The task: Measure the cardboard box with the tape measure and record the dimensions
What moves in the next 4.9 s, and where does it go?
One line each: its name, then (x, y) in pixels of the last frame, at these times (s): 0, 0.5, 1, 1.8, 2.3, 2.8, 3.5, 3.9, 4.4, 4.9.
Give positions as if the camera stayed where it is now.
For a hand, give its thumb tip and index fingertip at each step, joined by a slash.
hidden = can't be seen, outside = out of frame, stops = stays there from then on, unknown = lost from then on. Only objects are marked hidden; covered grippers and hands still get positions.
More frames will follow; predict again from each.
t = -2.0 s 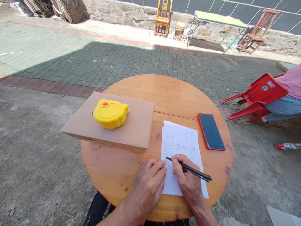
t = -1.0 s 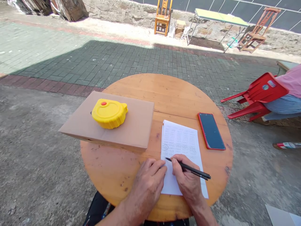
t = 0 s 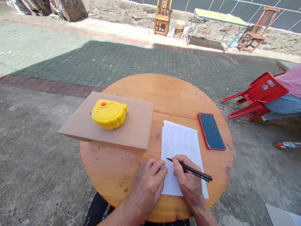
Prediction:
black pen: (190, 169) (192, 169) (192, 168) (198, 168) (195, 164) stops
yellow tape measure: (109, 114) (109, 114) (109, 114) (109, 114) (109, 114) (109, 114) (109, 114) (109, 114) (163, 137) (188, 213)
brown cardboard box: (111, 123) (111, 123) (111, 123) (111, 123) (111, 123) (111, 123) (111, 123) (114, 131) (108, 149) (114, 168)
left hand: (161, 174)/(169, 173) (160, 174)/(169, 171) (160, 173)/(169, 171) (162, 173)/(169, 173) (163, 173)/(167, 177) (163, 176)/(167, 180) (100, 202)/(108, 188) (74, 120)/(74, 109) (53, 170)/(62, 141) (78, 196)/(76, 166)
right hand: (176, 159)/(172, 163) (177, 158)/(174, 162) (176, 158)/(173, 162) (184, 155)/(183, 152) (204, 164)/(190, 151) (198, 179)/(194, 166) (204, 179)/(203, 163) (117, 136)/(125, 108) unknown

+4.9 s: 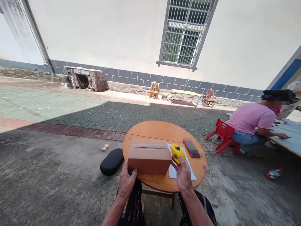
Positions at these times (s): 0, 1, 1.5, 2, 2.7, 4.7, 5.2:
yellow tape measure: (177, 153) (174, 207) (189, 177) (180, 142) (180, 141) (167, 190) (157, 198)
left hand: (135, 168)/(131, 158) (166, 204)/(160, 205) (141, 170)/(135, 167) (136, 138)/(133, 142) (134, 141)/(132, 144) (156, 136)/(154, 139) (155, 141)/(154, 144)
right hand: (181, 156)/(177, 152) outside/(176, 204) (198, 188)/(195, 176) (180, 143)/(180, 143) (179, 142)/(179, 142) unknown

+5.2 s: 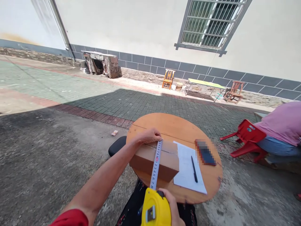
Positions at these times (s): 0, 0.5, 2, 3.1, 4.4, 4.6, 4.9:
yellow tape measure: (156, 209) (155, 209) (201, 203) (163, 139) (161, 146) (164, 156) (171, 201)
brown cardboard box: (154, 160) (154, 160) (157, 150) (155, 133) stops
left hand: (161, 140)/(159, 143) (162, 138)/(161, 141) (159, 149)/(163, 147) (149, 131)/(149, 127) (149, 131)/(149, 127) (149, 130)/(148, 126) (148, 138)/(148, 133)

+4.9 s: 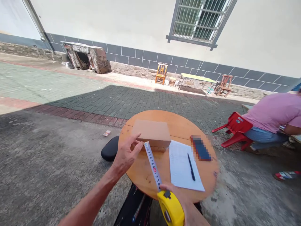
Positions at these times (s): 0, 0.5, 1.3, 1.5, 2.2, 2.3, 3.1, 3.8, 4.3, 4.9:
black pen: (191, 167) (191, 167) (191, 167) (191, 164) (209, 165) (214, 171) (195, 168) (191, 169) stops
yellow tape measure: (170, 208) (166, 210) (141, 158) stops
left hand: (142, 142)/(142, 135) (146, 173)/(144, 170) (140, 196)/(144, 189) (149, 197)/(154, 190) (173, 180)/(179, 178) (173, 180)/(179, 177) (175, 174)/(180, 174) stops
right hand: outside/(159, 188) outside/(160, 190) (149, 167)/(147, 156) (186, 166)/(180, 163) (207, 165)/(205, 165) (209, 167)/(209, 168) (186, 160)/(185, 161) (182, 161)/(180, 164) stops

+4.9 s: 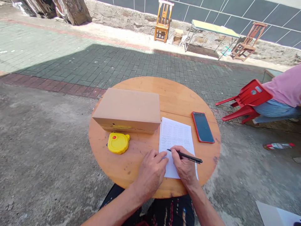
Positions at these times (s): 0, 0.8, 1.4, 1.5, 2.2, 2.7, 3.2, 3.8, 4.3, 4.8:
black pen: (185, 156) (186, 156) (185, 155) (187, 156) (190, 155) (188, 154) (188, 154) (189, 155) (189, 155) (192, 155)
right hand: (174, 149)/(170, 152) (175, 149)/(171, 151) (174, 149)/(171, 152) (176, 149)/(172, 152) (177, 148)/(174, 151) (176, 148)/(172, 151) (176, 149)/(172, 152) (177, 148)/(174, 151) (177, 148)/(174, 151) (180, 148)/(176, 151)

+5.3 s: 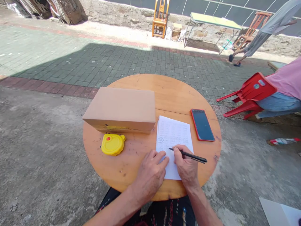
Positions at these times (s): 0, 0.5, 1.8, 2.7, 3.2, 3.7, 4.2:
black pen: (188, 154) (191, 155) (186, 152) (186, 161) stops
yellow tape measure: (113, 144) (113, 144) (113, 144) (113, 144) (114, 150) outside outside
left hand: (161, 164)/(169, 162) (161, 164)/(169, 162) (162, 166)/(167, 166) (140, 173)/(149, 166) (118, 155)/(108, 140) outside/(124, 213) outside/(130, 225)
right hand: (176, 148)/(172, 151) (177, 148)/(174, 151) (189, 149)/(180, 140) (191, 188)/(184, 178) (160, 204)/(154, 193) outside/(149, 205) outside/(137, 211)

